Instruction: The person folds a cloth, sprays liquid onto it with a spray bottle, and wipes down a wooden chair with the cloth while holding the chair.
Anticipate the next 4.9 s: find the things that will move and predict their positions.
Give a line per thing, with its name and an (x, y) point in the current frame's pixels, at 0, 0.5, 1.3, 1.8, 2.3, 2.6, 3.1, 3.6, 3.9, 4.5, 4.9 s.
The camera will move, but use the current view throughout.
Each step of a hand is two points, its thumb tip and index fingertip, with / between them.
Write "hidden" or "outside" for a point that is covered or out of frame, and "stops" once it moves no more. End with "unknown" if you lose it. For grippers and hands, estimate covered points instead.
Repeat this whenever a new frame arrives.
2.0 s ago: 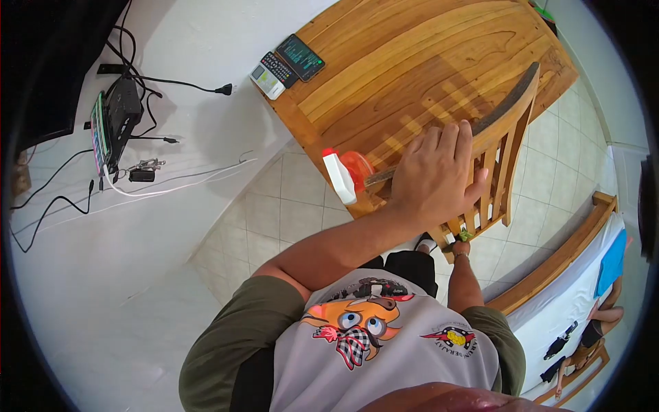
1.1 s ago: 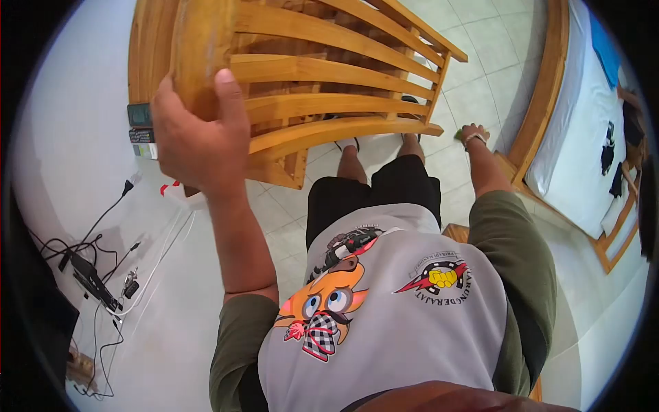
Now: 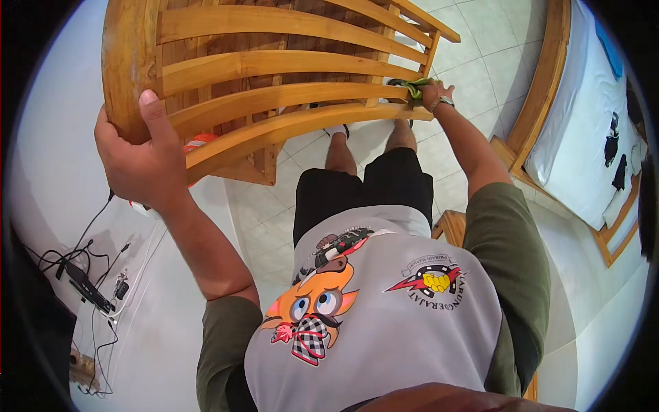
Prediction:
green cleaning cloth: (416, 89) (413, 91) (408, 90) (412, 91) (411, 91) (428, 105) (417, 88) (408, 106) (406, 104) (397, 108) (388, 108)
left hand: (151, 83)/(117, 102) (148, 80)/(116, 103) (138, 89)/(110, 102) (146, 86)/(116, 100) (149, 86)/(112, 105) (150, 89)/(112, 107) (148, 89)/(114, 104) (153, 89)/(116, 102) (147, 89)/(115, 99) (152, 85)/(117, 101) (153, 88)/(116, 104)
right hand: (424, 94)/(421, 89) (412, 98)/(412, 85) (406, 95)/(412, 88) (412, 104)/(410, 87) (409, 105)/(409, 84) (429, 118)/(428, 106) (424, 102)/(419, 89) (411, 118)/(405, 105) (409, 114)/(405, 106) (392, 116)/(389, 100) (385, 117)/(378, 99)

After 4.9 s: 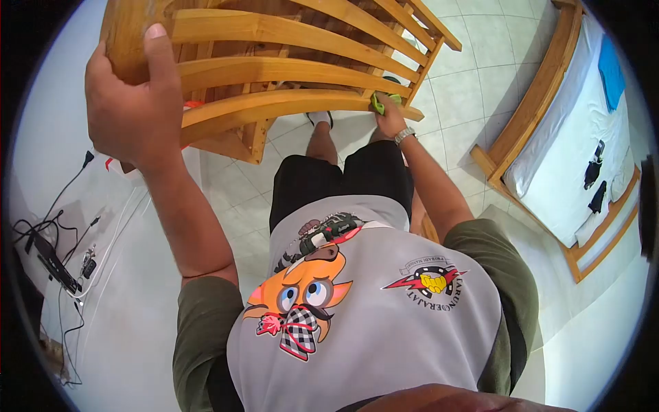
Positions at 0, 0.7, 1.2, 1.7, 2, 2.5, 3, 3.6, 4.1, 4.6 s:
green cleaning cloth: (383, 102) (400, 105) (407, 110) (408, 104) (410, 107) (416, 106) (411, 105) (441, 114) (426, 99) (416, 106)
left hand: (167, 25)/(118, 42) (167, 18)/(120, 44) (169, 17)/(119, 39) (162, 18)/(114, 45) (158, 21)/(114, 45) (161, 19)/(116, 46) (152, 22)/(109, 55) (153, 26)/(117, 39) (166, 24)/(126, 35) (152, 21)/(111, 47)
right hand: (378, 111)/(374, 92) (405, 116)/(399, 101) (419, 117)/(406, 106) (409, 109)/(408, 96) (408, 116)/(406, 103) (413, 118)/(407, 105) (410, 116)/(416, 102) (434, 117)/(436, 106) (426, 110)/(432, 104) (419, 112)/(418, 103)

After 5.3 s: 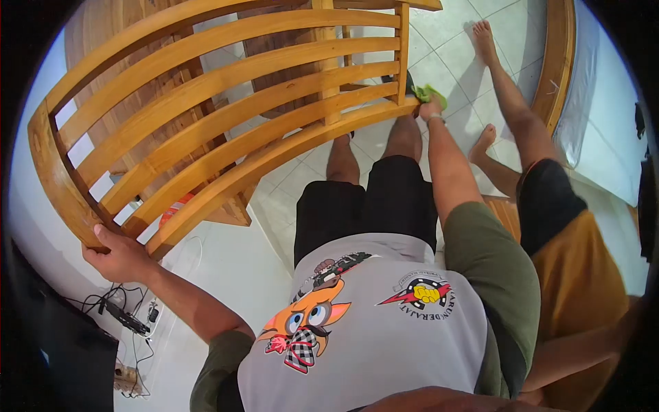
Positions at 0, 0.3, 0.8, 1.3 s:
green cleaning cloth: (428, 96) (424, 101) (354, 144) (304, 202)
left hand: (93, 221)/(90, 235) (97, 220)/(90, 229) (94, 245)/(84, 238) (224, 274)/(225, 267)
right hand: (419, 102)/(424, 94) (424, 108)/(425, 111) (367, 142)/(359, 134) (314, 217)/(303, 178)

